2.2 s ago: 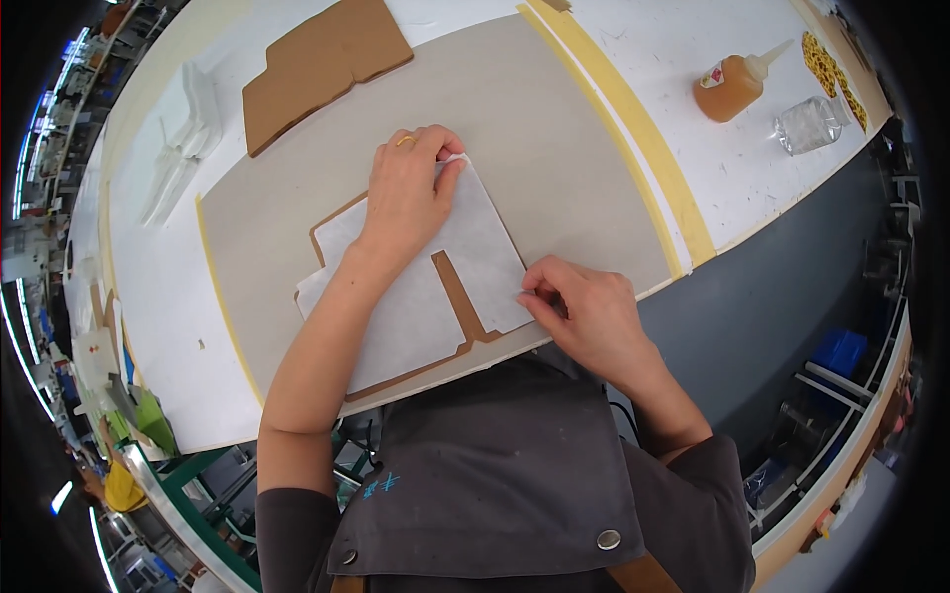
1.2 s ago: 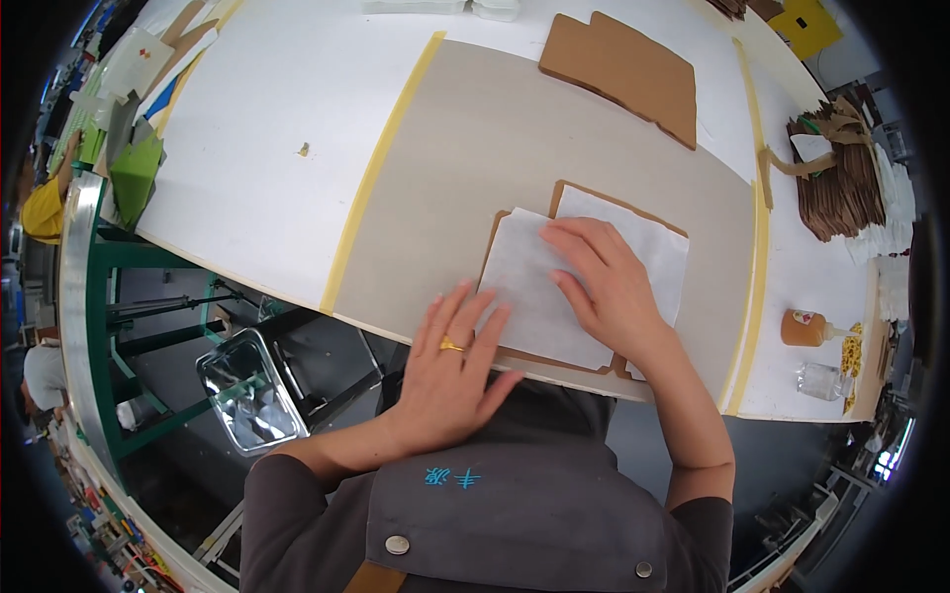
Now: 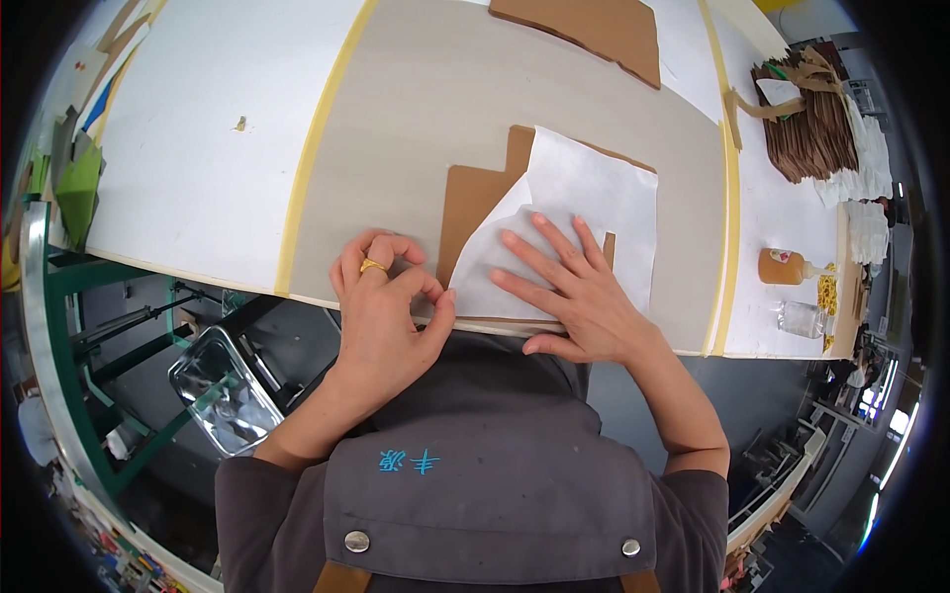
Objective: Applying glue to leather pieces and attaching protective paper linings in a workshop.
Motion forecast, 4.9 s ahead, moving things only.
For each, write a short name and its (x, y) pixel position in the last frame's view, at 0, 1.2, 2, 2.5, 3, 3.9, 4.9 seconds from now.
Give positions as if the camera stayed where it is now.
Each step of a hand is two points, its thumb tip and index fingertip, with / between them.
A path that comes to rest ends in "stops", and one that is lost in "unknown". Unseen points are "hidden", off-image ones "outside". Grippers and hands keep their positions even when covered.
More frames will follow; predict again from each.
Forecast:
white paper lining with slot: (561, 227) (549, 239) (546, 243) stops
left hand: (441, 299)/(430, 304) (414, 274)/(438, 246) (437, 301)/(454, 285) (432, 299)/(446, 282) (432, 298)/(447, 281) (434, 302)/(452, 289) (564, 274)/(597, 183)
right hand: (519, 349)/(495, 271) (511, 327)/(516, 315) (540, 335)/(546, 311) (556, 327)/(560, 319) (558, 330)/(559, 320) (560, 331)/(559, 319) (607, 278)/(628, 202)

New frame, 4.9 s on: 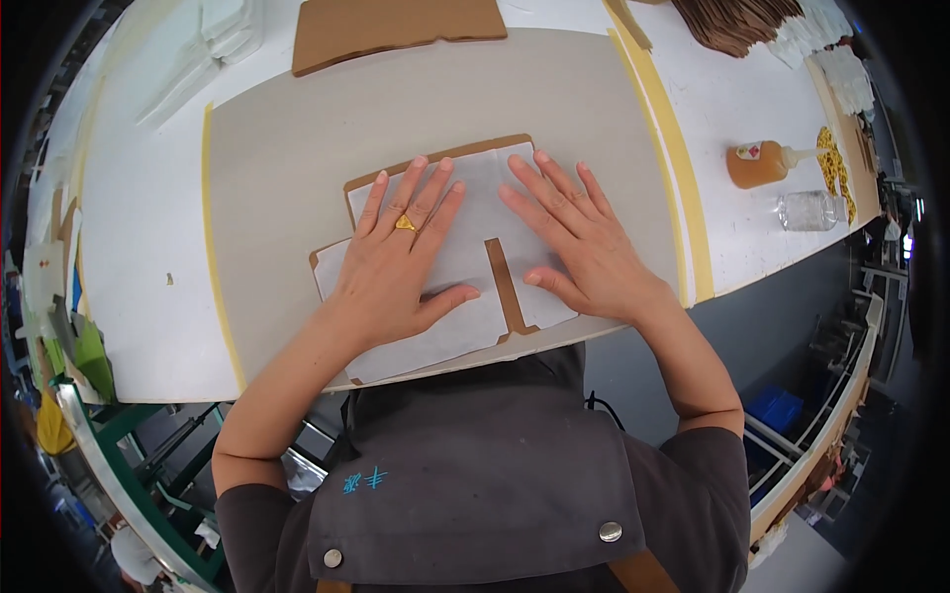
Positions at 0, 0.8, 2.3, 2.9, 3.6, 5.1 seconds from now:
left hand: (471, 293)/(460, 189) (503, 269)/(494, 178) (432, 311)/(365, 211) unknown
right hand: (518, 279)/(504, 192) (510, 259)/(516, 174) (530, 282)/(555, 184) (552, 346)/(596, 239) (559, 362)/(581, 287) (500, 157)/(506, 125)

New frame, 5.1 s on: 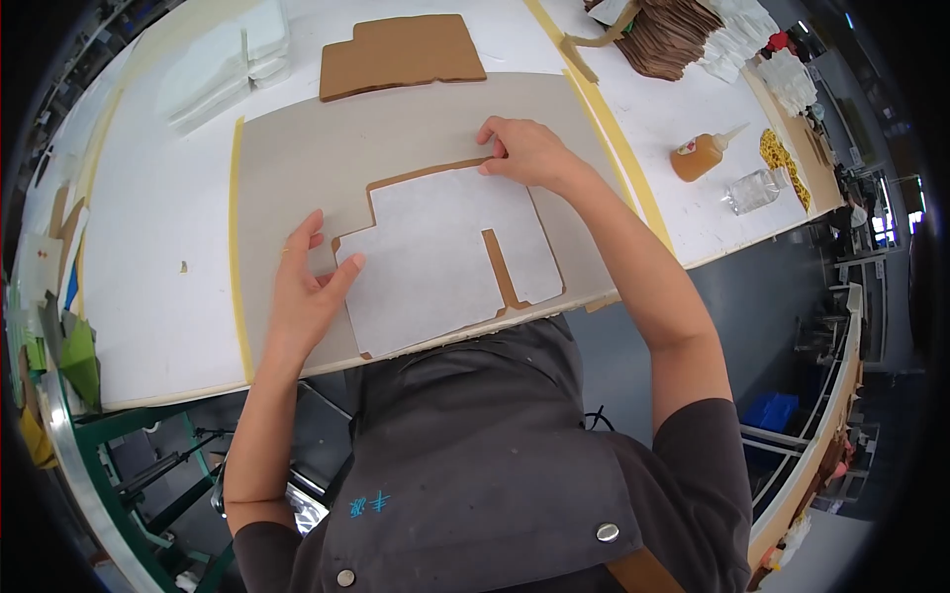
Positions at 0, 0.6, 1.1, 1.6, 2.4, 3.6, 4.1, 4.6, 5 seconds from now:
white paper lining with slot: (445, 259) (451, 262) (431, 208) (571, 281) (734, 385) outside outside outside outside
brown leather piece: (445, 256) (451, 259) (433, 212) (576, 284) (738, 382) outside outside outside outside
left hand: (354, 256)/(318, 214) (436, 241)/(405, 181) (368, 225)/(340, 159) (321, 224)/(309, 210) (740, 361)/(733, 359) outside outside outside outside
right hand: (485, 172)/(488, 148) (488, 177)/(497, 157) (441, 201)/(462, 181) (448, 171)/(445, 158) (750, 410)/(743, 401) outside outside outside outside

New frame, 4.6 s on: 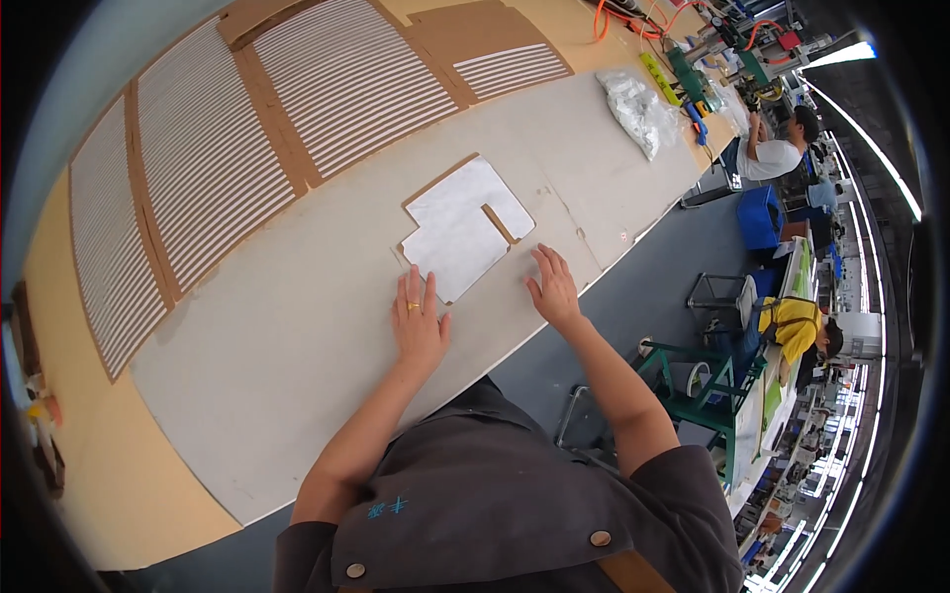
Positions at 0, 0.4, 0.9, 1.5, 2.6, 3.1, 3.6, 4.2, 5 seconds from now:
white paper lining with slot: (465, 228) (454, 231) (456, 230) (458, 232) (454, 72) stops
brown leather piece: (465, 227) (453, 230) (453, 229) (455, 233) (448, 75) stops
left hand: (446, 316)/(429, 276) (440, 331)/(424, 294) (507, 284)/(484, 244) (510, 283)/(485, 246) (324, 311)/(284, 321) unknown
right hand: (526, 277)/(533, 250) (512, 249)/(508, 227) (518, 237)/(512, 214) (493, 188)/(486, 162) (574, 215)/(589, 192) unknown

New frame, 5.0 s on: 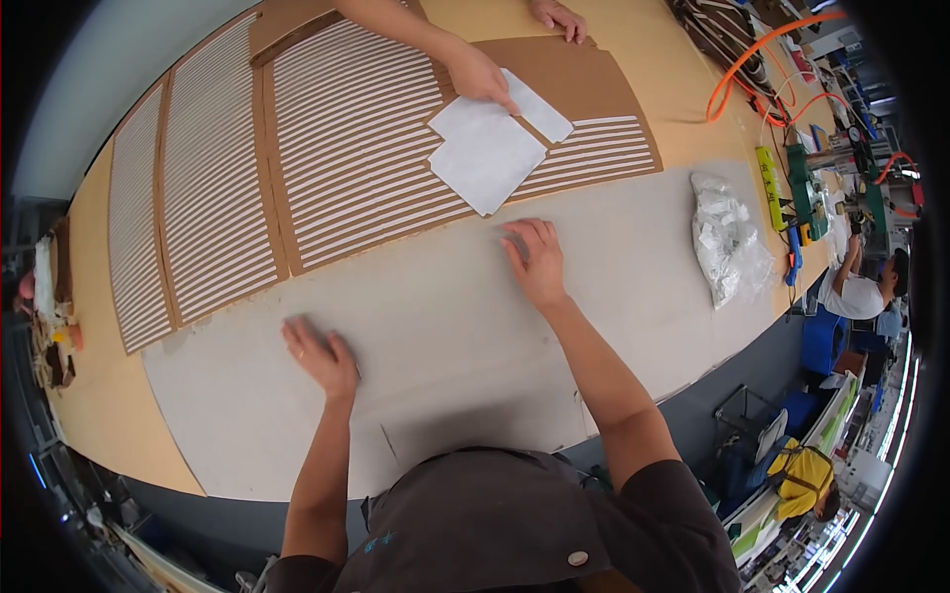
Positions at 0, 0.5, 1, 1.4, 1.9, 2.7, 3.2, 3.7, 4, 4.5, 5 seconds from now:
left hand: (331, 333)/(295, 317) (362, 318)/(328, 292) (360, 319)/(325, 294) (366, 314)/(332, 289) stops
right hand: (505, 242)/(509, 227) (485, 224)/(490, 211) (404, 292)/(411, 290) (465, 392)/(473, 391) (464, 389)/(471, 388) (466, 389)/(474, 390) (466, 388)/(474, 388) (467, 363)/(474, 363) (528, 123)/(527, 113) (513, 159)/(510, 150) (537, 106)/(544, 93)

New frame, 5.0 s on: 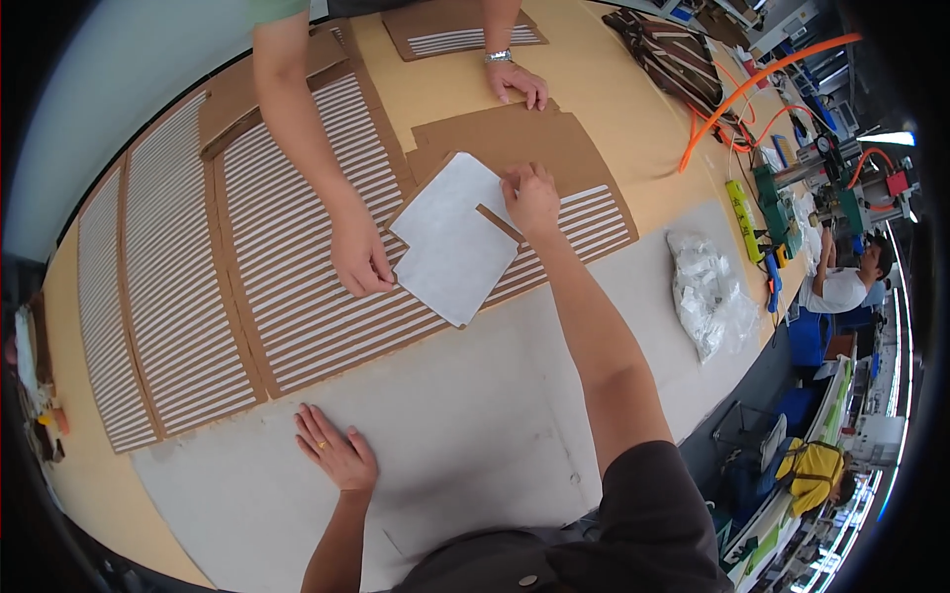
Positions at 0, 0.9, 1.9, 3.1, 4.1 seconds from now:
white paper lining with slot: (454, 239) (462, 240) (477, 467) (525, 410) (527, 445)
brown leather piece: (454, 237) (460, 237) (486, 467) (534, 413) (543, 411)
left hand: (348, 430)/(311, 407) (359, 428)/(318, 406) (347, 415)/(311, 395) (493, 479)/(489, 456) (503, 456)/(496, 450)
right hand: (502, 187)/(508, 171) (477, 171)/(483, 167) (541, 452)/(522, 445) (536, 381)/(534, 376) (589, 436)/(581, 429)

